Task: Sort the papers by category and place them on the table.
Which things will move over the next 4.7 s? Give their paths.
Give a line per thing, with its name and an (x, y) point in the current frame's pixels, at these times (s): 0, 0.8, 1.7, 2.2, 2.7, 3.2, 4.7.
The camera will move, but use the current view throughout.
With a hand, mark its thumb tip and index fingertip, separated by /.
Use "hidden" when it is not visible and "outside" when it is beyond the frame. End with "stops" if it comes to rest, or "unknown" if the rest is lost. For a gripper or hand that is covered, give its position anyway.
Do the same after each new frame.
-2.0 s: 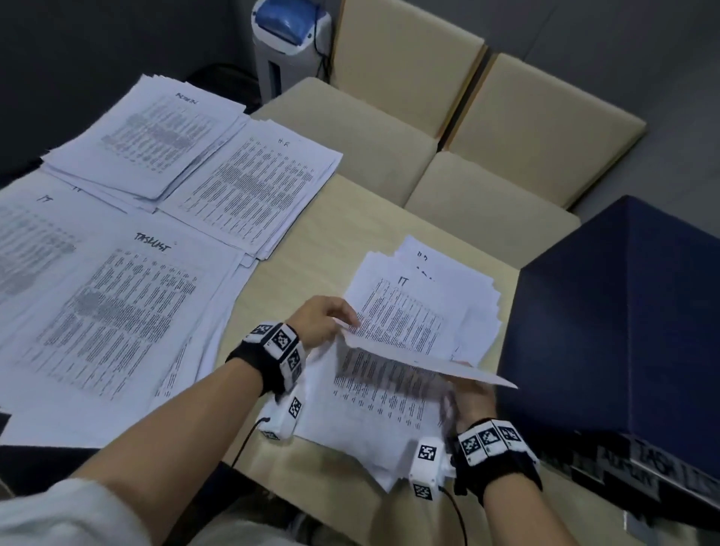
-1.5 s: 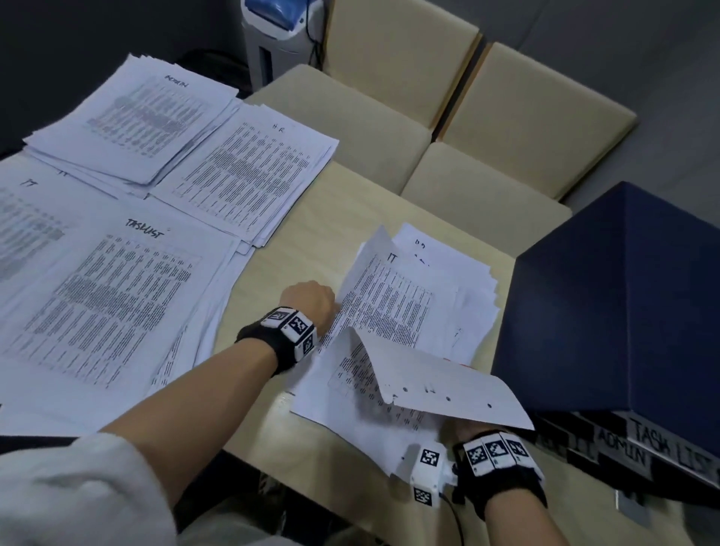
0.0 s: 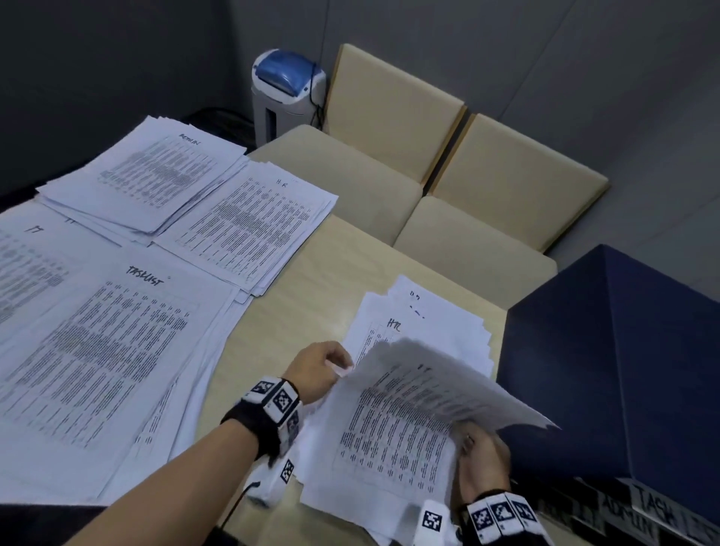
first bunch of printed sheets headed IT: (405, 422) (479, 268) (177, 248) (86, 264) (34, 273) stops
bunch of printed sheets headed HR: (388, 330) (388, 330) (388, 330) (388, 330) (388, 330) (388, 330) (388, 442)
left hand: (333, 375)/(348, 368) (382, 298)/(378, 274) (80, 289)/(94, 278) unknown
right hand: (453, 429)/(456, 420) (509, 316)/(518, 297) (290, 349)/(278, 370) unknown

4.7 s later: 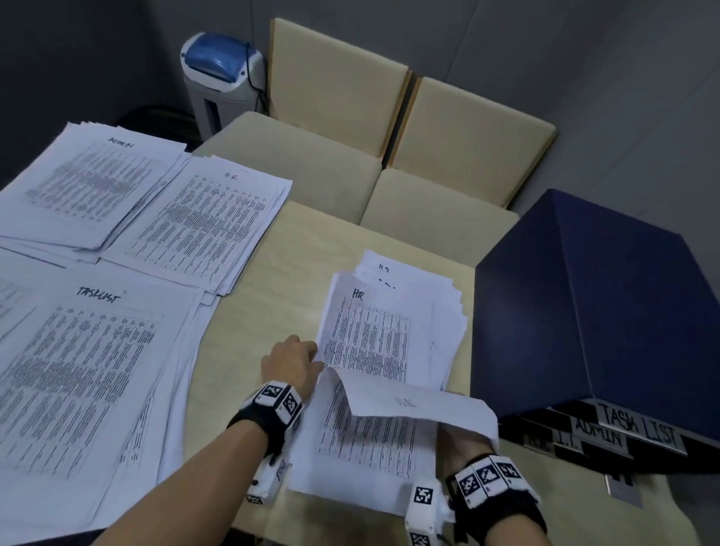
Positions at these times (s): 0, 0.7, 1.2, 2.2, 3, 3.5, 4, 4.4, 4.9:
bunch of printed sheets headed HR: (377, 411) (389, 393) (375, 405) (374, 390) (375, 404) (382, 400) stops
left hand: (321, 357)/(309, 363) (320, 365)/(302, 368) (302, 339)/(276, 363) (296, 339)/(278, 361) (301, 359)/(304, 342) (299, 348)/(299, 363) (303, 350)/(306, 350) (304, 344)/(312, 349) (350, 374)/(346, 360)
right hand: (439, 408)/(433, 398) (437, 395)/(450, 373) (432, 390)/(430, 392) (428, 386)/(427, 380) (431, 383)/(429, 380) (434, 391)/(433, 386) (435, 388)/(435, 377) (433, 389)/(434, 388) (435, 393)/(441, 385)

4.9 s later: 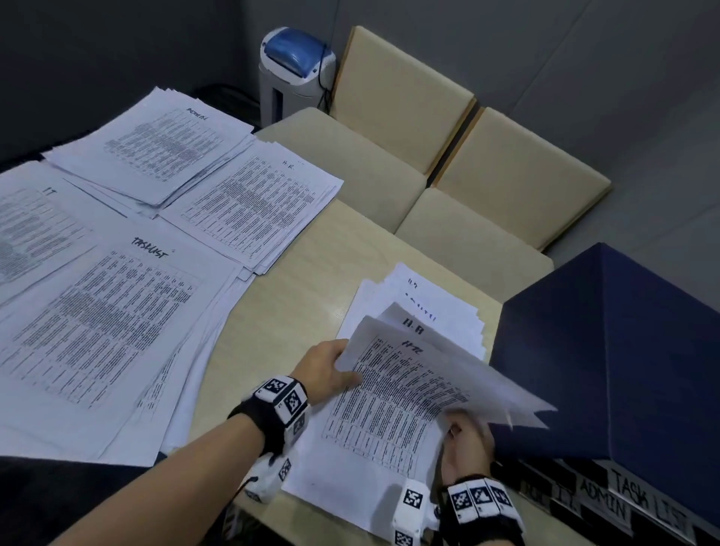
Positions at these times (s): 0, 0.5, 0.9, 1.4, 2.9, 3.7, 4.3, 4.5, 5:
bunch of printed sheets headed HR: (394, 408) (509, 305) (463, 310) (308, 211) (263, 202) stops
second bunch of printed sheets headed IT: hidden (386, 428) (386, 428) (386, 428) (391, 384) (395, 416) (401, 407) (406, 403) (407, 410)
left hand: (365, 377)/(363, 363) (425, 294)/(409, 305) (386, 327)/(381, 331) (238, 239)/(236, 233) (362, 355)/(352, 343) (357, 359)/(333, 340) (338, 341)/(356, 342) (338, 363)/(356, 369) (344, 355)/(323, 363)
right hand: (442, 417)/(450, 410) (529, 355)/(534, 352) (471, 369)/(484, 366) (354, 345)/(352, 345) (424, 413)/(448, 426) (450, 459)/(454, 459) (446, 415)/(447, 405) (447, 416)/(449, 407) (447, 433)/(447, 416)

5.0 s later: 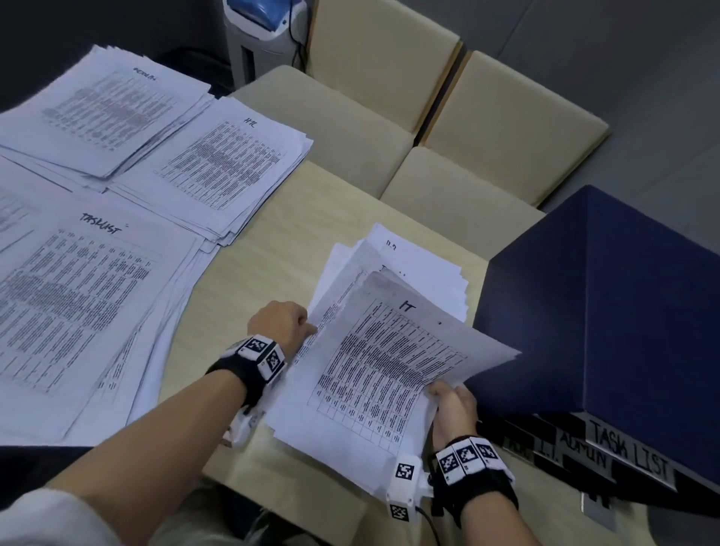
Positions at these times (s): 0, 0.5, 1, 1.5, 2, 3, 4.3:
second bunch of printed sheets headed IT: (382, 374) (361, 368) (366, 389) (363, 356) (364, 389) (368, 328) (311, 227)
left hand: (317, 323)/(294, 332) (302, 330)/(318, 332) (305, 325)/(295, 329) (292, 327)/(315, 320) (320, 335)/(302, 327) (307, 327)/(328, 299) (230, 252)/(223, 234)
right hand: (426, 395)/(426, 377) (410, 370)/(415, 358) (433, 365)/(428, 361) (410, 373)/(411, 361) (420, 381)/(430, 370) (423, 336)/(427, 328) (336, 259)/(351, 253)

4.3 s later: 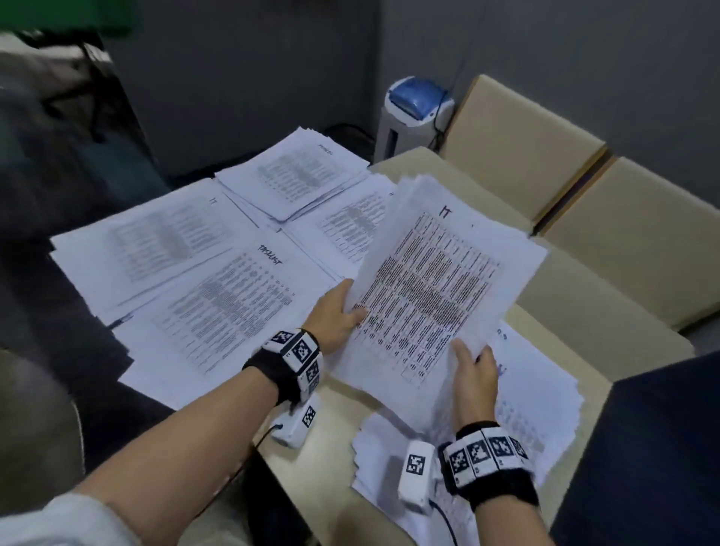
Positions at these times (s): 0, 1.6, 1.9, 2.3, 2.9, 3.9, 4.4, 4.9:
second bunch of printed sheets headed IT: (425, 295) (197, 231) stops
bunch of printed sheets headed ADMIN: (520, 422) (520, 422) (520, 422) (461, 447) (484, 464) (451, 477) (459, 475) (453, 454)

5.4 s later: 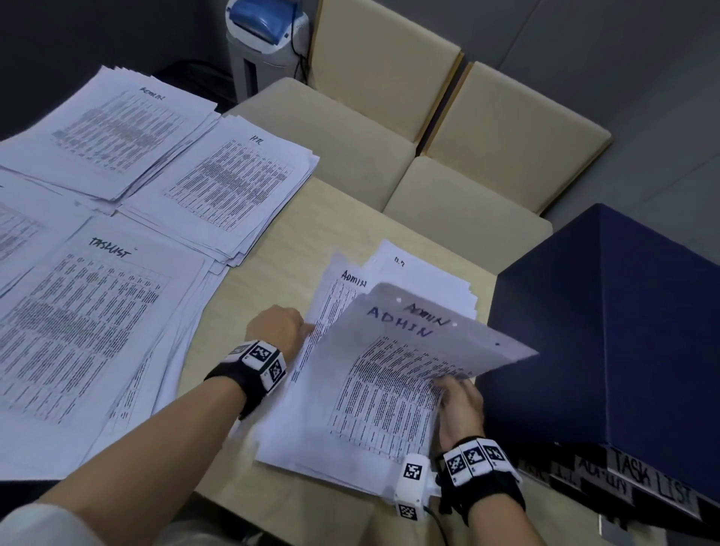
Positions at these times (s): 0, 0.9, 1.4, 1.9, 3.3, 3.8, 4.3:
bunch of printed sheets headed ADMIN: (388, 392) (382, 392) (382, 395) (385, 382) (92, 271) (76, 118) (115, 137)
left hand: (313, 322)/(290, 337) (304, 322)/(286, 335) (304, 336)/(302, 326) (311, 346)/(325, 309) outside outside (46, 105)/(32, 94)
right hand: (430, 384)/(435, 379) (426, 385)/(428, 375) (424, 394)/(435, 378) (436, 376)/(440, 369) (239, 343)/(244, 349) unknown

